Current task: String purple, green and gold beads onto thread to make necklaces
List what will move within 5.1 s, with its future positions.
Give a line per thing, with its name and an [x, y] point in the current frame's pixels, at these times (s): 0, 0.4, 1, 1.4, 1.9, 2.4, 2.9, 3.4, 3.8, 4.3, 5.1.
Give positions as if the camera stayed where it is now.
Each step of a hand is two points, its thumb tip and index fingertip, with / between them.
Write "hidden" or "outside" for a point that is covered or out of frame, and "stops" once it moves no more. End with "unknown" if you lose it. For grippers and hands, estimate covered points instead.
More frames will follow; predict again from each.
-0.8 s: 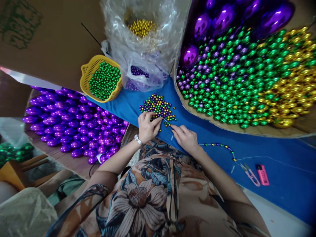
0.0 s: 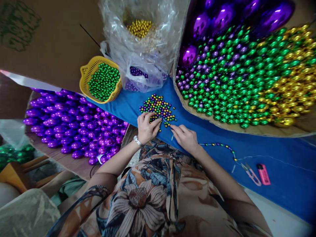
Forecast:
threaded strand of purple, green and gold beads: [205, 144] [205, 144] [205, 144] [205, 144] [206, 144] [206, 144] [206, 144] [205, 143] [240, 152] [220, 138] [212, 147]
left hand: [160, 124]/[162, 119] [160, 124]/[162, 120] [159, 125]/[160, 121] [159, 125]/[160, 121] [160, 126]/[162, 122] [161, 128]/[164, 123] [162, 127]/[163, 122] [163, 124]/[164, 120] [185, 143]/[189, 139] [222, 166]/[224, 165] [156, 124]/[156, 128]
right hand: [172, 131]/[170, 126] [173, 131]/[170, 127] [175, 133]/[172, 127] [173, 132]/[170, 127] [170, 130]/[167, 124] [176, 134]/[173, 129] [175, 135]/[172, 129] [176, 135]/[173, 129] [206, 140]/[202, 130] [225, 146]/[218, 135] [180, 138]/[177, 132]

